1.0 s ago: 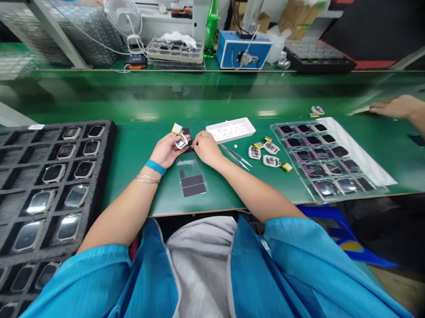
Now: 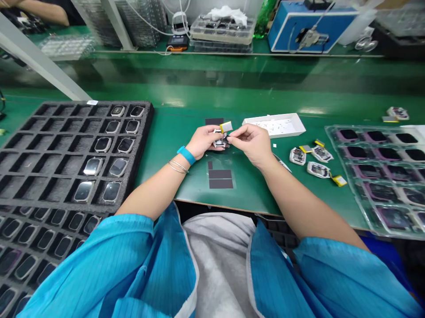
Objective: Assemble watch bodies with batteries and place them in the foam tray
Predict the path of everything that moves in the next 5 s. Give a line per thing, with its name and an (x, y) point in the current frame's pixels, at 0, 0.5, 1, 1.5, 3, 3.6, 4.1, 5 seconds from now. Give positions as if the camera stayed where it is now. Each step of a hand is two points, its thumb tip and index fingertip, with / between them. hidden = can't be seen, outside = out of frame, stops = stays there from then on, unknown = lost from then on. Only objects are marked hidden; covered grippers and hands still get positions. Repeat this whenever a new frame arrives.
silver watch body with battery: (220, 139) (221, 140) (222, 140) (221, 140) (222, 139) (222, 133) (213, 127) hidden
small black adhesive pad: (226, 136) (226, 137) (245, 126) (224, 139) hidden hidden hidden hidden
left hand: (225, 135)/(225, 131) (226, 137)/(228, 134) (227, 136)/(232, 131) (226, 136)/(229, 133) (229, 142)/(232, 133) (228, 135)/(229, 124) (215, 126)/(214, 115) (78, 158)/(80, 156)
right hand: (225, 138)/(232, 137) (225, 138)/(237, 131) (247, 124)/(256, 118) (223, 142)/(232, 133) (229, 131)/(229, 132) (222, 139)/(226, 123) (217, 139)/(221, 121) (210, 136)/(210, 129)

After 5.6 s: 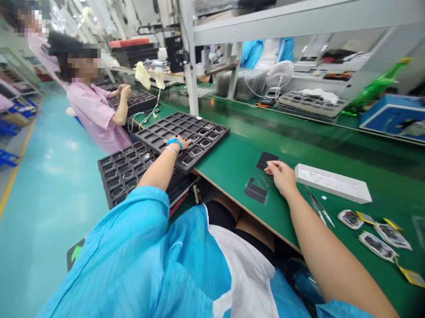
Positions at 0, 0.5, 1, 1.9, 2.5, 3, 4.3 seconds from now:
silver watch body with battery: outside outside (420, 175) (280, 151) (282, 153) (280, 153) (281, 149)
left hand: (190, 139)/(181, 138) (279, 155)/(279, 146) (278, 161)/(279, 153) (278, 162)/(285, 157) (278, 164)/(283, 157) (277, 163)/(281, 158) (277, 156)/(281, 153)
right hand: (266, 161)/(267, 165) (328, 154)/(328, 152) (410, 170)/(423, 173) (279, 163)/(278, 165) (277, 165)/(275, 166) (276, 165)/(276, 166) (323, 173)/(314, 169)

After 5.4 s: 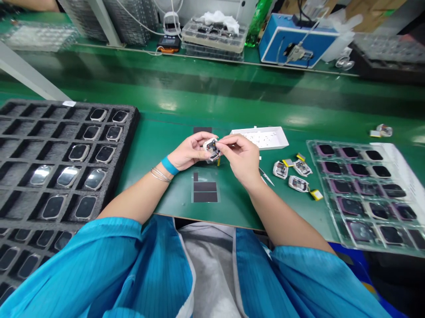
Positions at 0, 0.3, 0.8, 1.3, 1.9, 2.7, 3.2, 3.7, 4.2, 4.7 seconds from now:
silver watch body with battery: (212, 148) (206, 141) (211, 150) (210, 152) (200, 141) (199, 141) (205, 149) stops
left hand: (214, 156)/(214, 139) (206, 147)/(207, 131) (213, 151)/(217, 141) (217, 151)/(214, 145) (201, 139)/(200, 134) (200, 138)/(199, 133) (209, 146)/(209, 142) stops
right hand: (217, 141)/(219, 144) (209, 158)/(210, 146) (221, 145)/(224, 140) (215, 142)/(215, 138) (210, 150)/(206, 149) (209, 148)/(207, 150) (206, 150)/(214, 148) (207, 149)/(217, 144) (204, 152)/(213, 147) (207, 151)/(210, 148)

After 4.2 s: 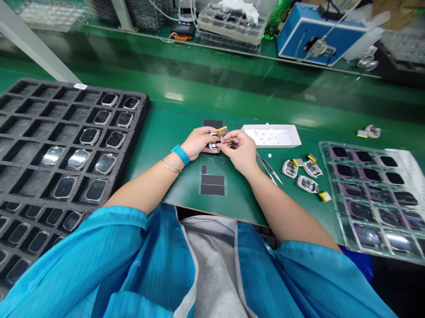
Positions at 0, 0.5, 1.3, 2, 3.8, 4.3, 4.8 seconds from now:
silver watch body with battery: (373, 132) (373, 132) (373, 132) (373, 132) hidden (338, 99) (289, 129)
right hand: (215, 144)/(224, 140) (217, 143)/(221, 141) (225, 135)/(223, 137) (220, 141)/(224, 133) (363, 92)/(356, 92) (324, 98)/(325, 102) (230, 132)/(236, 117)

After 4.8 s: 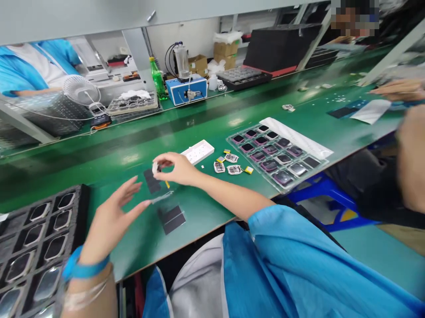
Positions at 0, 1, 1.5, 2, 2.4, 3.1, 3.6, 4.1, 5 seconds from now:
silver watch body with battery: (157, 168) (153, 178) (155, 179) (153, 180) (147, 179) (149, 184) (149, 183) (141, 184) (138, 187)
left hand: (149, 203)/(137, 179) (164, 186)/(156, 175) (166, 190)/(156, 175) (163, 185)/(155, 175) (157, 183)/(152, 173) (156, 189)/(156, 175) (155, 188)/(156, 174) (148, 187)/(152, 172) (141, 194)/(147, 174)
right hand: (154, 176)/(153, 164) (159, 186)/(160, 186) (161, 186)/(161, 186) (164, 181)/(165, 183) (188, 154)/(185, 155) (165, 179)/(165, 182) (164, 178)/(166, 178) (159, 179)/(165, 178) (151, 207)/(159, 194)

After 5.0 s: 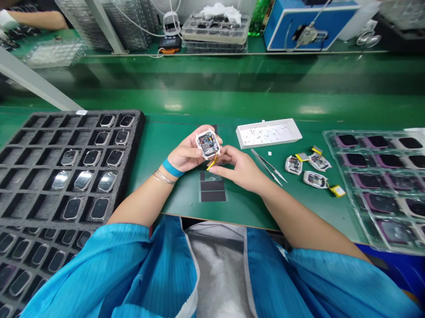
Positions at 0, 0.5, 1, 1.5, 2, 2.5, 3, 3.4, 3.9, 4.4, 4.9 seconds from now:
silver watch body with battery: (208, 144) (212, 145) (223, 156) (211, 145) (205, 145) (205, 145) (214, 154) (214, 153) (213, 153) (219, 154) (216, 150)
small black adhesive pad: (203, 176) (203, 176) (203, 176) (203, 176) (203, 175) (203, 172) (216, 153) (215, 155) hidden hidden hidden
left hand: (206, 153)/(212, 131) (215, 154)/(215, 133) (226, 162)/(229, 147) (215, 144)/(216, 139) (209, 142)/(208, 139) (209, 145)/(209, 140) (220, 151)/(223, 146) (219, 151)/(222, 146) (217, 149)/(220, 144) (222, 162)/(228, 147) (214, 153)/(223, 142)
right hand: (206, 171)/(213, 160) (230, 159)/(234, 152) (226, 146)/(223, 139) (220, 147)/(222, 145) (205, 172)/(205, 174) (210, 168)/(211, 171) (214, 153)/(223, 153) (214, 154)/(221, 153) (219, 154)/(223, 146) (223, 142)/(223, 144) (220, 148)/(214, 149)

